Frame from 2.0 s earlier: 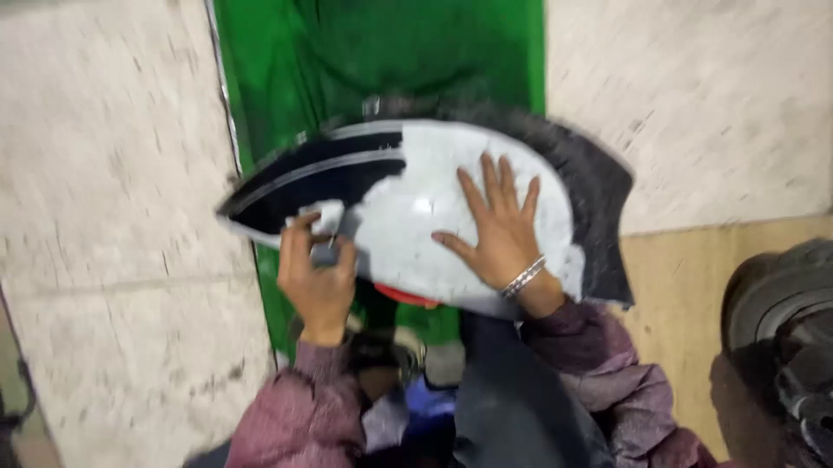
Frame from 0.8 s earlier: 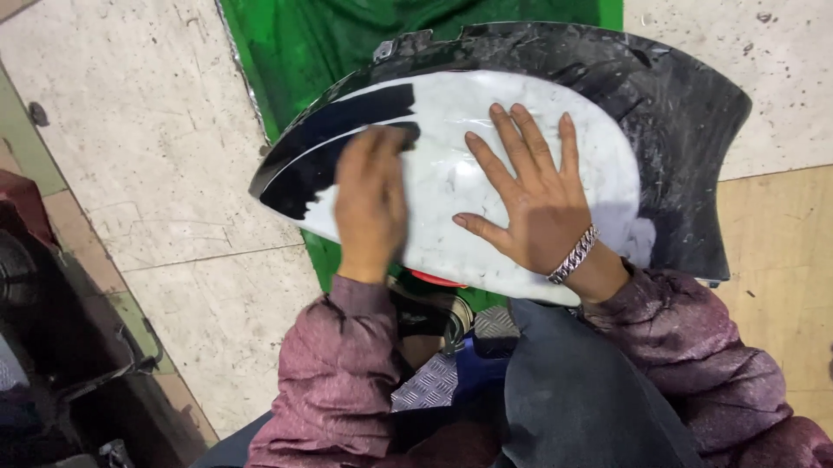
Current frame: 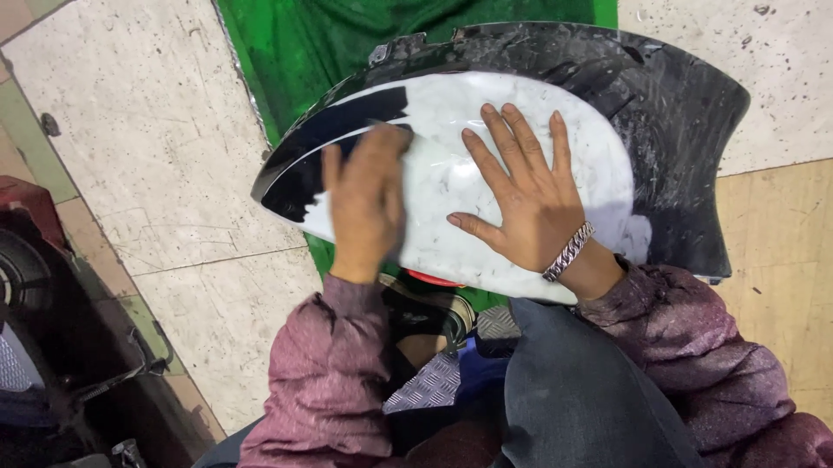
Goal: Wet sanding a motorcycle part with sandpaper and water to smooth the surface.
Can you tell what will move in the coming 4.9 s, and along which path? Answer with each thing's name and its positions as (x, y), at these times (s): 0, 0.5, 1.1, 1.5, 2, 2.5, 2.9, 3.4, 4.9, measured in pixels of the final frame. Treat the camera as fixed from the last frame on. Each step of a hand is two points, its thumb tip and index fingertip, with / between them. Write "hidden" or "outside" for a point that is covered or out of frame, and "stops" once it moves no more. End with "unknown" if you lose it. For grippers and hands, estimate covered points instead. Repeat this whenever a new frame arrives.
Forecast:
small piece of sandpaper: (394, 137) (426, 151) (393, 133) (421, 148) (391, 134) (388, 133) (403, 138) (410, 133) (436, 164)
left hand: (394, 165)/(407, 136) (423, 185)/(443, 152) (394, 160)/(407, 133) (419, 182)/(433, 145) (395, 162)/(396, 126) (387, 158)/(397, 128) (408, 171)/(413, 136) (411, 161)/(416, 125) (434, 195)/(441, 157)

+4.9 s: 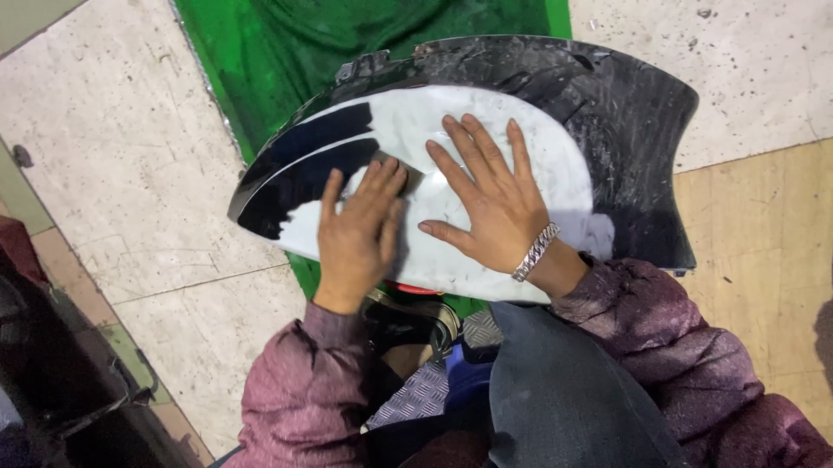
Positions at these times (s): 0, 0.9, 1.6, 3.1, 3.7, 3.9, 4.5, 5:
small piece of sandpaper: (401, 175) (349, 157) (384, 163) (357, 161) (359, 160) (356, 161) (365, 158) (351, 155)
left hand: (401, 205)/(405, 169) (344, 185)/(355, 156) (383, 194)/(393, 160) (358, 186)/(361, 159) (362, 186)/(362, 158) (355, 184)/(356, 156) (370, 184)/(369, 151) (350, 181)/(351, 155)

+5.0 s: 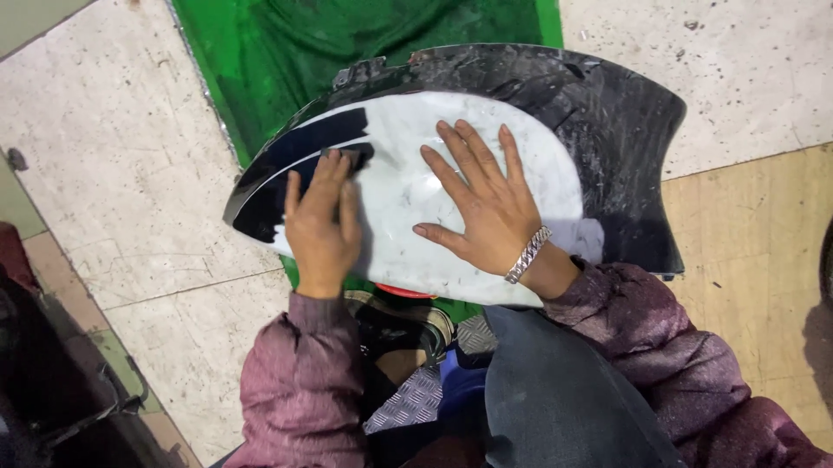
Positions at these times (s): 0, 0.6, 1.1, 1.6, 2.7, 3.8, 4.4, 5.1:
small piece of sandpaper: (349, 160) (372, 172) (373, 167) (357, 158) (367, 169) (385, 181) (363, 167) (389, 176)
left hand: (348, 185)/(349, 160) (370, 199)/(372, 169) (371, 194)/(380, 168) (355, 182)/(355, 156) (367, 196)/(373, 169) (384, 207)/(387, 178) (360, 191)/(367, 167) (386, 204)/(394, 174)

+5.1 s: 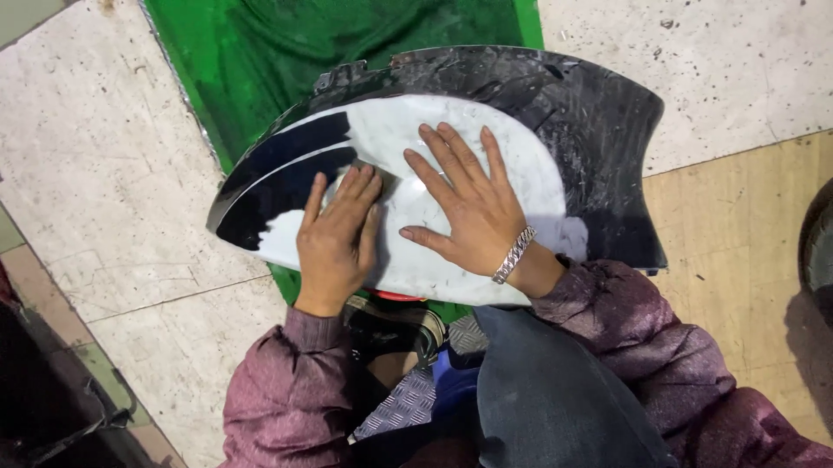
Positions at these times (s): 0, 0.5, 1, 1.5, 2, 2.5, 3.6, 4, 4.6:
small piece of sandpaper: (376, 179) (373, 185) (361, 178) (345, 176) (335, 174) (327, 166) (367, 178) (337, 168) (331, 174)
left hand: (374, 208)/(381, 177) (372, 213)/(375, 182) (360, 205)/(363, 176) (347, 203)/(350, 175) (335, 196)/(335, 170) (327, 189)/(327, 164) (367, 206)/(370, 176) (333, 190)/(338, 165) (335, 198)/(334, 169)

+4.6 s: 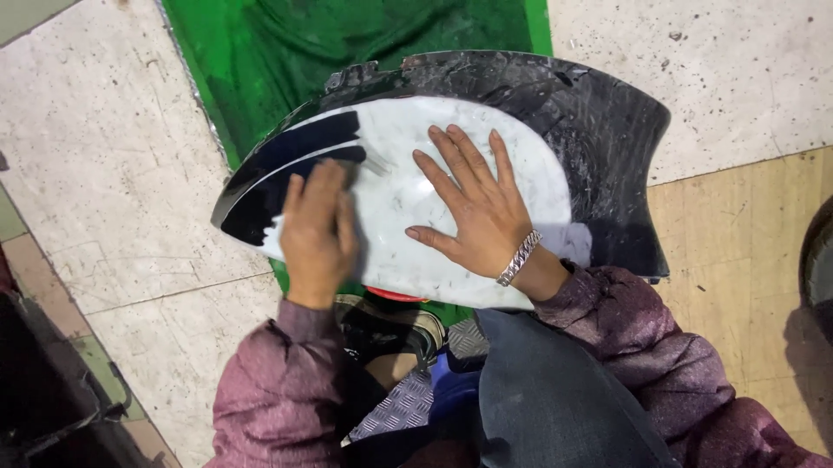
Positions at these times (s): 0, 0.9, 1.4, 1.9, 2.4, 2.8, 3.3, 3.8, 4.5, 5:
small piece of sandpaper: (341, 172) (389, 183) (385, 178) (369, 184) (353, 178) (338, 178) (351, 187) (354, 196) (315, 191) (323, 201)
left hand: (343, 195)/(344, 168) (391, 211)/(393, 180) (380, 206)/(384, 177) (369, 212)/(370, 182) (354, 205)/(354, 174) (334, 200)/(345, 178) (343, 211)/(353, 183) (350, 221)/(357, 194) (316, 215)/(315, 186) (324, 229)/(323, 201)

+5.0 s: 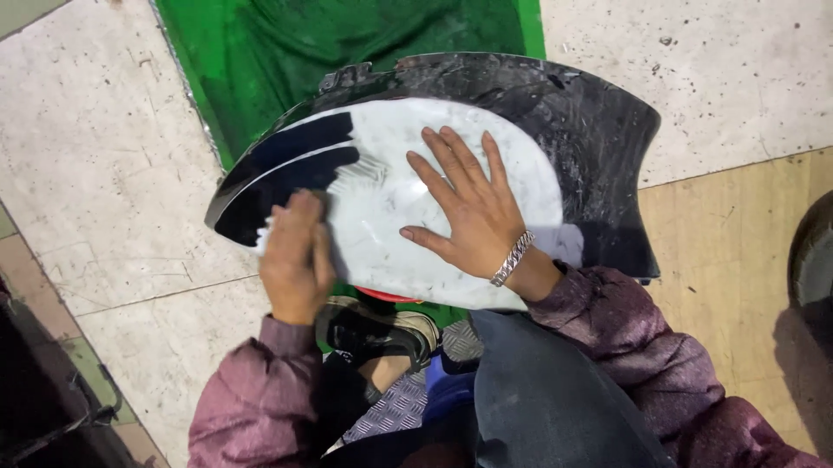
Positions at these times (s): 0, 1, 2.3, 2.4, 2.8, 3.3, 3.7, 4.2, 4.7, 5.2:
small piece of sandpaper: (316, 202) (301, 198) (316, 199) (333, 210) (306, 199) (300, 198) (312, 204) (332, 203) (339, 197) (337, 183)
left hand: (318, 230)/(317, 201) (303, 221)/(303, 195) (315, 221)/(314, 194) (328, 233)/(336, 213) (306, 220)/(308, 196) (301, 218)/(306, 196) (306, 227)/(315, 207) (330, 224)/(336, 211) (333, 219)/(339, 197) (334, 204)/(339, 185)

